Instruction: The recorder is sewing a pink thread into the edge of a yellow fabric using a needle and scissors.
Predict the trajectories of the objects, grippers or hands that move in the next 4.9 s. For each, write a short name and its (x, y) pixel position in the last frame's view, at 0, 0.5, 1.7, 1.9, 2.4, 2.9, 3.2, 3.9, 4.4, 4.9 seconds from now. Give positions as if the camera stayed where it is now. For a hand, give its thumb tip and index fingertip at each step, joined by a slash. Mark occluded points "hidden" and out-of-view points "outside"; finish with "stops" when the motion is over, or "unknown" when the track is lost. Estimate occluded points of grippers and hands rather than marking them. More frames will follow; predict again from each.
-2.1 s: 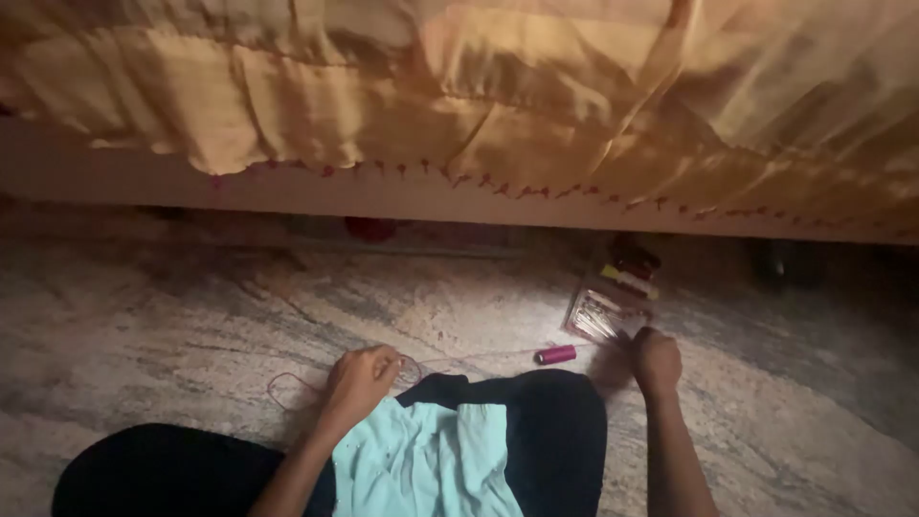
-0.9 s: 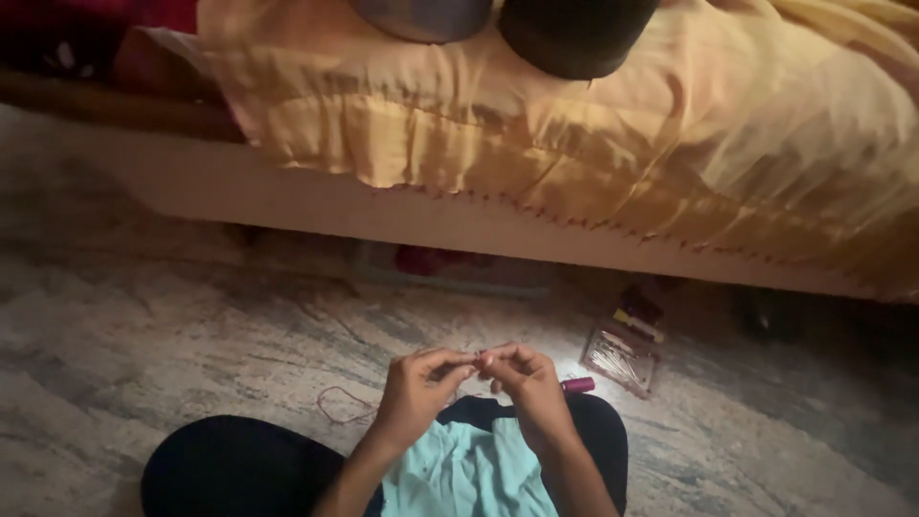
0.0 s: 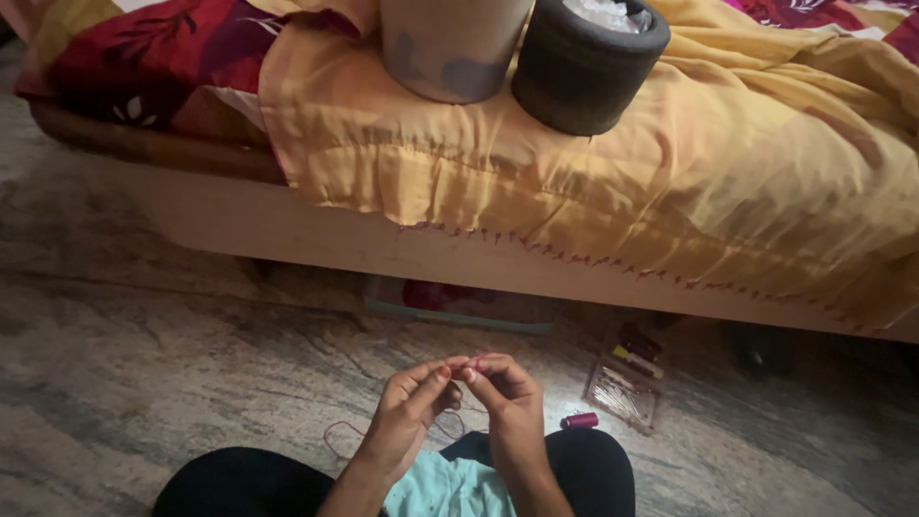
needle with pink thread: (461, 371) (441, 383) (456, 281) (425, 279) (393, 267) (395, 249) (396, 244) (379, 238) stops
left hand: (443, 373)/(462, 362) (439, 382)/(448, 371) (366, 245)/(370, 247) (375, 223)/(376, 231) (359, 221)/(350, 208) (356, 218)/(353, 217) (355, 218)/(354, 215) (358, 216)/(353, 210) (366, 221)/(353, 204) (366, 223)/(353, 201)
right hand: (470, 376)/(472, 372) (470, 387)/(453, 378) (495, 281)/(492, 279) (438, 286)/(440, 271) (403, 271)/(402, 264) (387, 253)/(387, 249) (392, 248)/(393, 246) (384, 245)/(381, 238) (387, 249)/(387, 243) (380, 242)/(379, 236)

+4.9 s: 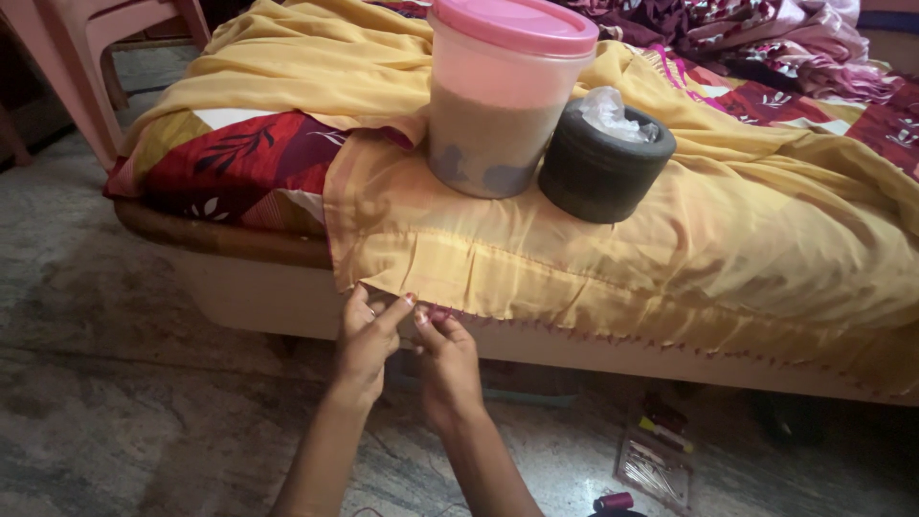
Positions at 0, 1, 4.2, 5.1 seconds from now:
needle with pink thread: (419, 312) (473, 286) (496, 402) (422, 368)
left hand: (409, 297)/(396, 277) (413, 297)/(397, 267) (404, 328)/(408, 323) (405, 391)/(400, 390)
right hand: (419, 314)/(418, 309) (471, 281)/(465, 278) unknown

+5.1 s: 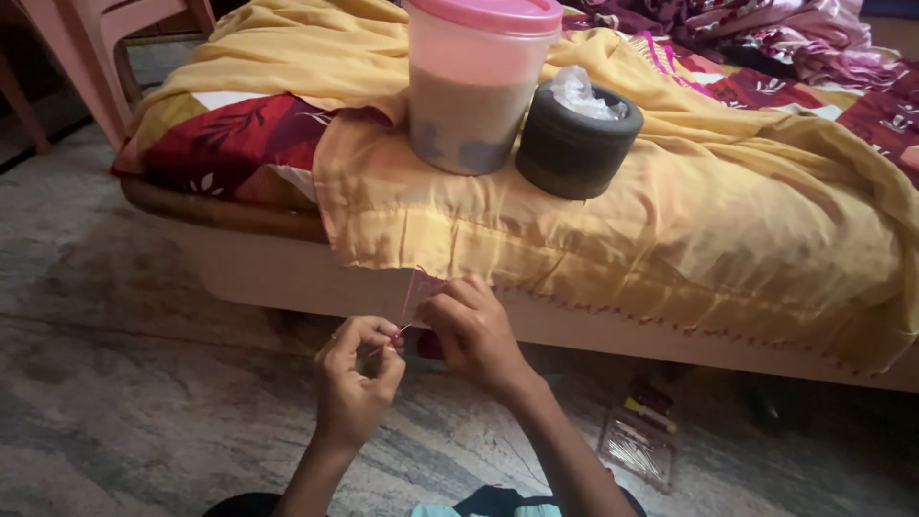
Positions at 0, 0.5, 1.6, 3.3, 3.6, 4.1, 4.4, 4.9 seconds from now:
needle with pink thread: (405, 325) (402, 326) (412, 371) (420, 295) (429, 295) (423, 287) (425, 276) (444, 278)
left hand: (390, 347)/(385, 344) (389, 348)/(386, 345) (392, 354)/(396, 350) (416, 291)/(416, 293) (416, 299)/(420, 300) (405, 279)/(411, 295) (420, 259)/(423, 275) (433, 280)/(432, 275)
right hand: (432, 321)/(425, 314) (431, 320)/(422, 314) (484, 467)/(481, 445) unknown

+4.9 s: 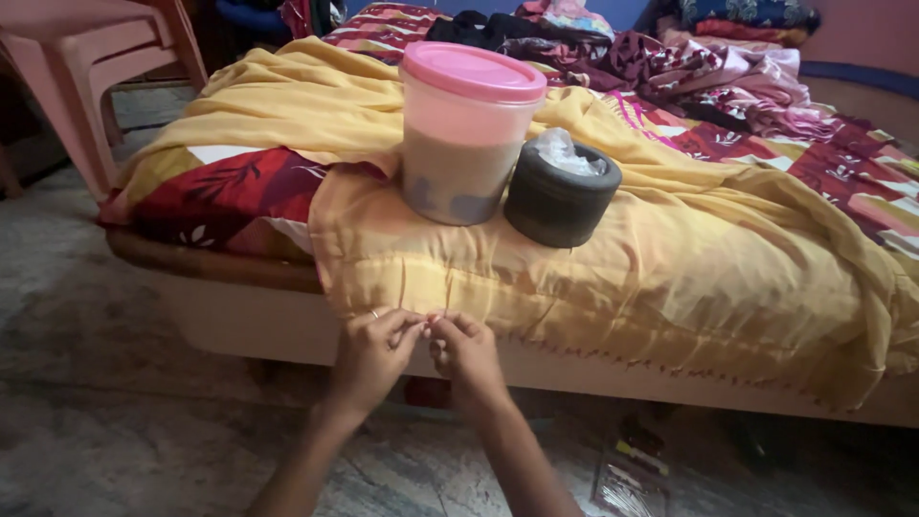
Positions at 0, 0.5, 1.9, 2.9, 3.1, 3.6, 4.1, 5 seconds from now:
needle with pink thread: (429, 322) (412, 319) (399, 316) (419, 327) (415, 327) (392, 341) (403, 345) (405, 337)
left hand: (420, 325)/(418, 319) (410, 319)/(413, 323) (391, 306)/(399, 323) (409, 324)/(409, 321) (407, 326)/(407, 326) (380, 343)/(375, 349) (392, 349)/(391, 357) (397, 335)/(399, 338)
right hand: (436, 320)/(434, 321) (424, 330)/(421, 321) (412, 352)/(405, 330) (430, 333)/(431, 328) (418, 334)/(421, 326) (424, 345)/(416, 346) (423, 335)/(415, 337) unknown

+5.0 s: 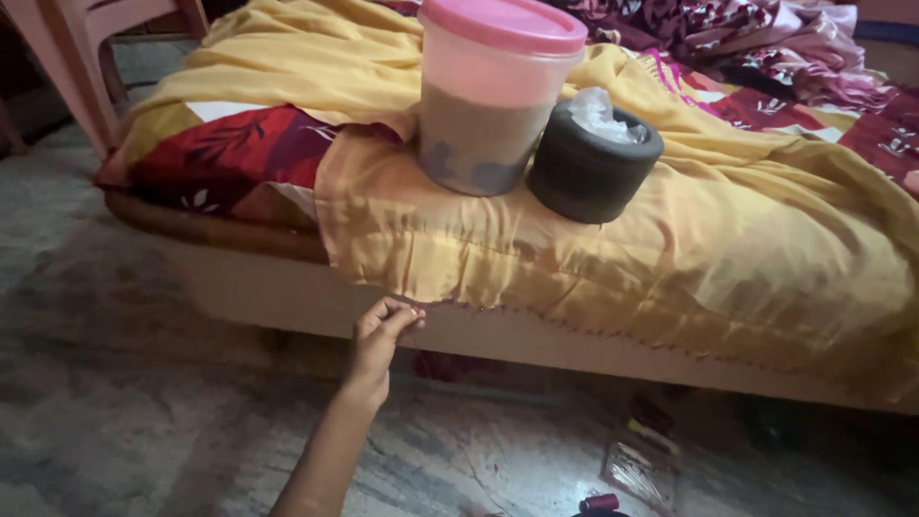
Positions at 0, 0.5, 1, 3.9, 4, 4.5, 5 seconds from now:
needle with pink thread: (421, 314) (409, 324) (410, 321) outside (516, 509) outside (498, 457)
left hand: (413, 312)/(415, 315) (402, 320)/(407, 322) (404, 319)/(408, 321) (488, 498)/(490, 481) outside (546, 504)/(542, 504) (444, 440)/(442, 445)

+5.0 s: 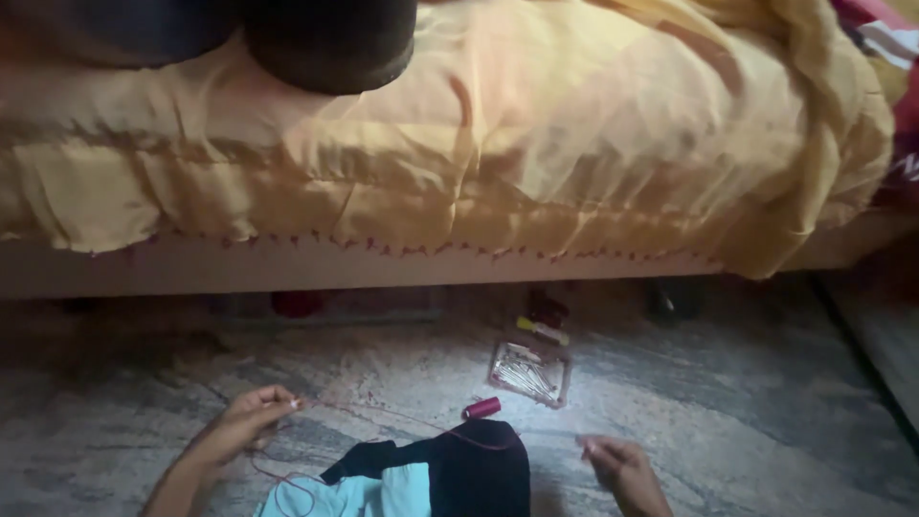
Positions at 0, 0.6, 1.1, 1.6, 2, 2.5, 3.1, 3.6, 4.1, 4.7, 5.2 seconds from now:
needle with pink thread: (373, 412) (352, 438) (354, 437) (366, 445) (358, 453) (358, 450) (260, 495) (329, 446) (331, 458) (352, 428) (354, 420)
left hand: (297, 409)/(298, 413) (325, 435)/(319, 427) (454, 418)/(469, 423) (461, 449)/(456, 443) (442, 462)/(438, 460) (256, 388)/(323, 371) (139, 434)/(233, 399) (278, 433)/(321, 401) (390, 453)/(397, 425) (346, 435)/(353, 429) (348, 424)/(354, 418)
right hand: (586, 449)/(576, 447) (550, 367)/(552, 370) (481, 416)/(478, 408) (486, 412)/(489, 411) (493, 381)/(487, 377) (365, 450)/(365, 436) (269, 500)/(269, 484) (334, 452)/(337, 442) (503, 399)/(496, 410) (524, 350)/(527, 342) (510, 348)/(512, 343)

